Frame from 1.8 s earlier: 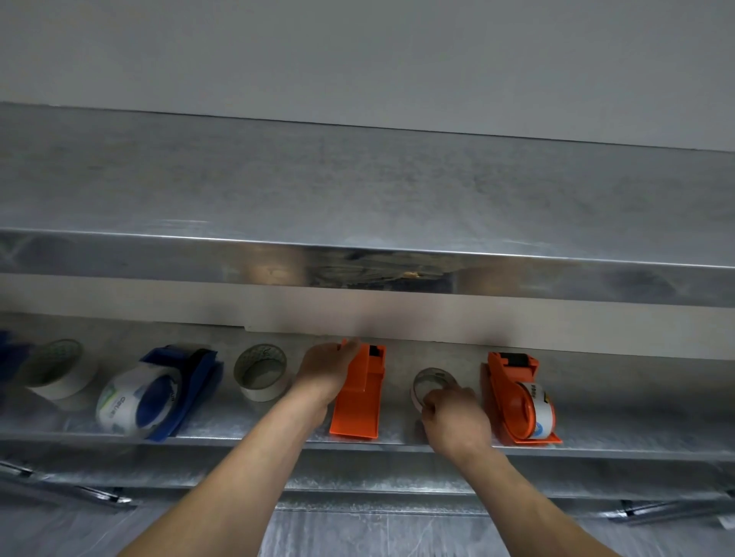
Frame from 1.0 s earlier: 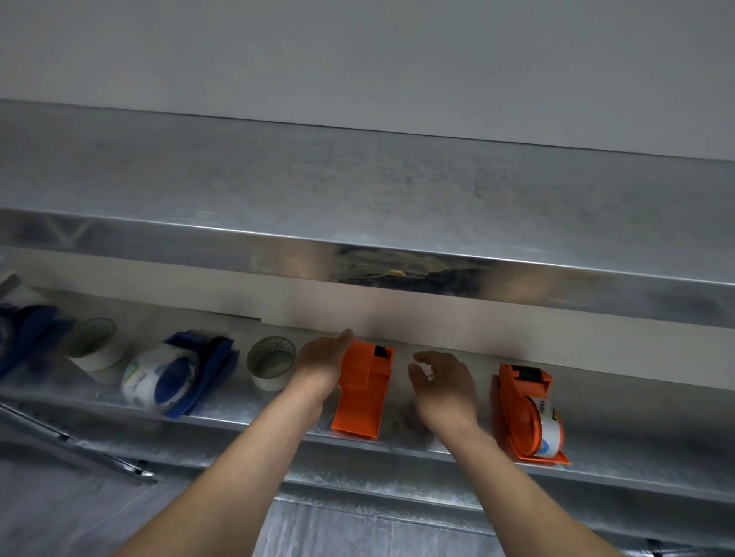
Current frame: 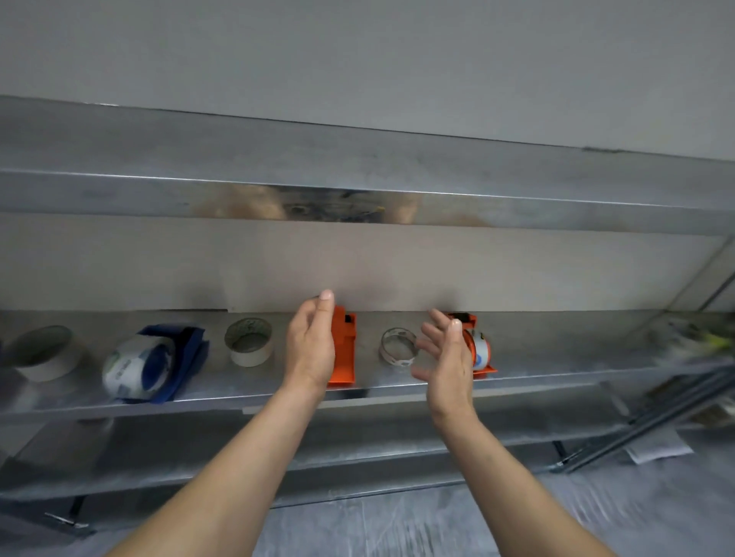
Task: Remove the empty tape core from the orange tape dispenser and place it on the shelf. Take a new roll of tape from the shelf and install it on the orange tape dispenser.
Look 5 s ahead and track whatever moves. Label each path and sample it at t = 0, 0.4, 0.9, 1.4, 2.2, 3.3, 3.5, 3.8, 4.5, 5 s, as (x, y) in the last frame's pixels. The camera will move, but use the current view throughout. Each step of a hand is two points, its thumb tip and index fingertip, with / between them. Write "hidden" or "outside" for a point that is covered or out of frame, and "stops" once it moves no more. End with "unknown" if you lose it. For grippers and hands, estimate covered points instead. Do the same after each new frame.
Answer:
clear tape roll with green print: (675, 339) (675, 339) (675, 339) (675, 339) (675, 339) (673, 339) (676, 333) (694, 297) (687, 312) (668, 356)
left hand: (328, 287)/(344, 302) (402, 310)/(419, 326) (609, 349)/(617, 362) outside outside (724, 278)/(706, 279) (715, 283)/(724, 291) (728, 290)/(733, 293) (712, 298)/(715, 302) (711, 347)/(673, 340)
right hand: (457, 319)/(433, 307) (554, 363)/(515, 339) outside/(729, 402) outside outside (703, 353)/(689, 348) (695, 313)/(695, 322) (729, 282)/(725, 284) (733, 319)/(734, 306) (711, 361)/(729, 361)

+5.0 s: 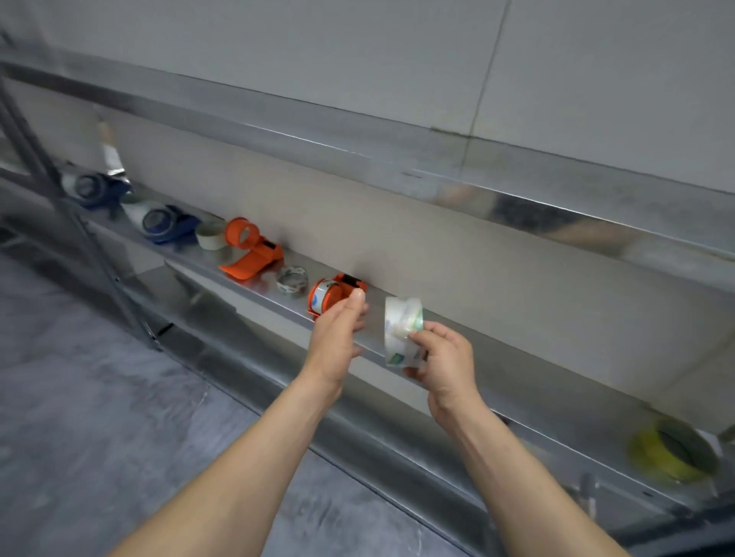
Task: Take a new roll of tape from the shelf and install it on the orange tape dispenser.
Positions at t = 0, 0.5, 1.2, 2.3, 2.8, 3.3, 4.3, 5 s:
wide orange tape dispenser: (250, 253) (250, 253) (250, 253) (254, 262) (254, 266) (250, 269) (260, 272) (255, 269)
clear tape roll with green print: (403, 332) (247, 324) (177, 262) (265, 239) (244, 246) (244, 240) (238, 255) (231, 247)
left hand: (358, 291)/(369, 294) (89, 295)/(147, 287) (44, 224)/(74, 234) (234, 209)/(240, 215) (236, 218)/(245, 218) (241, 209)/(239, 231) (244, 226)/(236, 250) (235, 227)/(234, 238)
right hand: (409, 336)/(404, 333) (247, 312)/(233, 323) (173, 240)/(165, 244) (274, 223)/(262, 225) (256, 230)/(246, 230) (254, 213)/(255, 226) (238, 241)/(233, 245) (232, 216)/(231, 238)

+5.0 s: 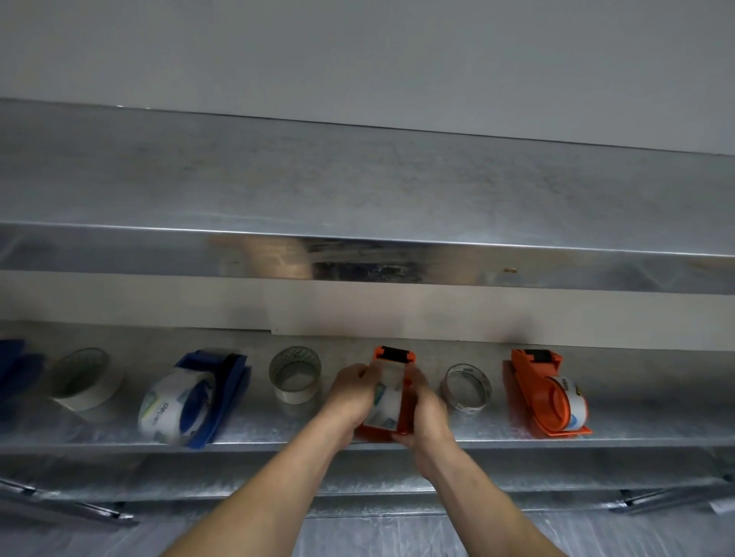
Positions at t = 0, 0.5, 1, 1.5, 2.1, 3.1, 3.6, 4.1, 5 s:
wide orange tape dispenser: (392, 395) (406, 378) (417, 382) (405, 401) (408, 396) (396, 383) (399, 379) (407, 384) (413, 379)
clear tape roll with green print: (386, 396) (369, 376) (396, 368) (406, 370) (409, 372) (401, 350) (401, 345) hidden hidden
left hand: (376, 360)/(388, 381) (357, 329)/(372, 351) (361, 315)/(381, 346) (395, 355)/(400, 355) (402, 369)/(415, 360) (401, 341)/(397, 337) (403, 347)/(399, 342) (388, 316)/(392, 320) (397, 304)/(408, 309)
right hand: (402, 357)/(384, 384) (416, 378)/(392, 352) (411, 407)/(396, 359) (410, 430)/(416, 397) (415, 432)/(420, 393) (423, 416)/(409, 375) (420, 412)/(407, 371) (420, 419)/(411, 375) (421, 414)/(413, 371)

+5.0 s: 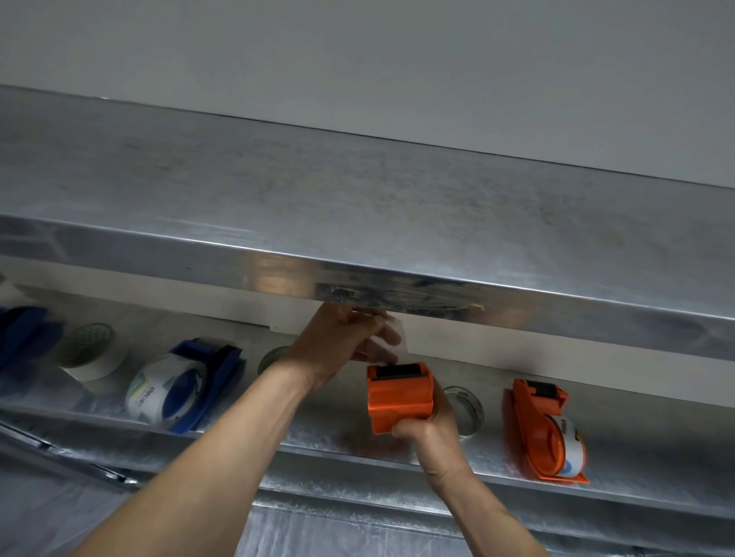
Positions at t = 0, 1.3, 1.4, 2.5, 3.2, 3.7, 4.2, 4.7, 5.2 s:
left hand: (382, 319)/(393, 326) (389, 309)/(402, 315) (390, 306)/(400, 312) (406, 303)/(411, 307) (404, 299)/(412, 305) (398, 296)/(404, 302) (388, 291)/(396, 294) (394, 293)/(403, 298) (391, 296)/(396, 309)

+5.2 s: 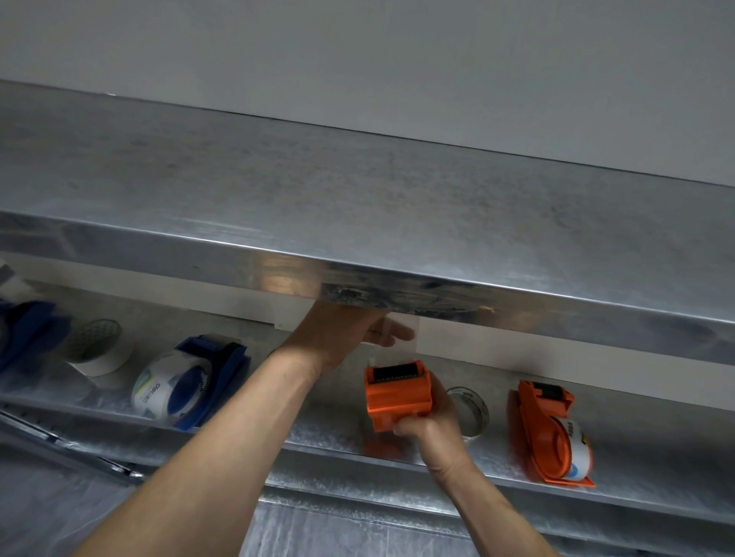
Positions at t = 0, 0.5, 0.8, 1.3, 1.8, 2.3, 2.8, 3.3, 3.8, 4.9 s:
wide orange tape dispenser: (399, 394) (392, 386) (394, 371) (404, 370) (410, 367) (388, 372) (379, 403) stops
clear tape roll with green print: hidden hidden (359, 412) (368, 395) (380, 383) (358, 391) (367, 418) (375, 409) (375, 409) (380, 418)
left hand: (397, 297)/(403, 310) (406, 332)/(416, 328) (395, 361)/(402, 359) (375, 347)/(384, 329) (375, 373)/(379, 357) (376, 365)/(360, 361) (360, 424)/(374, 399) (371, 408)/(376, 394) (372, 411)/(378, 394) (437, 370)/(417, 352)
right hand: (395, 433)/(397, 387) (386, 406)/(385, 382) (408, 371)/(389, 375) (420, 352)/(398, 376) (428, 341)/(383, 363) (409, 355)/(395, 365) (386, 405)/(378, 395) (396, 400)/(385, 406) (405, 400)/(393, 384) (508, 406)/(506, 388)

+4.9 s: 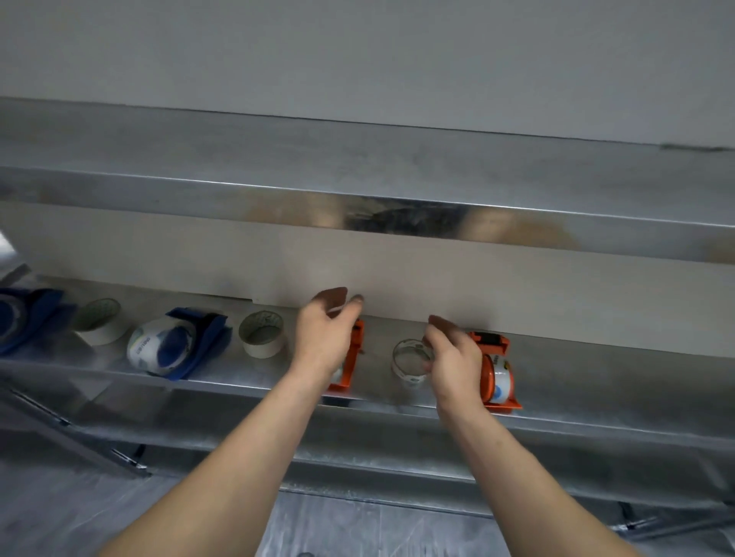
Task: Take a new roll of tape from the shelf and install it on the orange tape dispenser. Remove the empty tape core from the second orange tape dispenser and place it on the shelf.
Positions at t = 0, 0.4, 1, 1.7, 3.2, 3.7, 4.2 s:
white tape core with blue print: (501, 380) (501, 380) (501, 380) (501, 380) (500, 385) (508, 383) (499, 359)
left hand: (359, 295)/(349, 289) (420, 300)/(439, 314) (432, 320)/(450, 332) (477, 328)/(478, 335) (509, 386)/(508, 372) (524, 398)/(518, 381) (503, 333)/(507, 349)
right hand: (423, 326)/(425, 315) (498, 343)/(496, 332) (530, 376)/(528, 363) (570, 376)/(566, 363) (516, 414)/(506, 388) (511, 411)/(507, 403) (511, 413)/(506, 405)

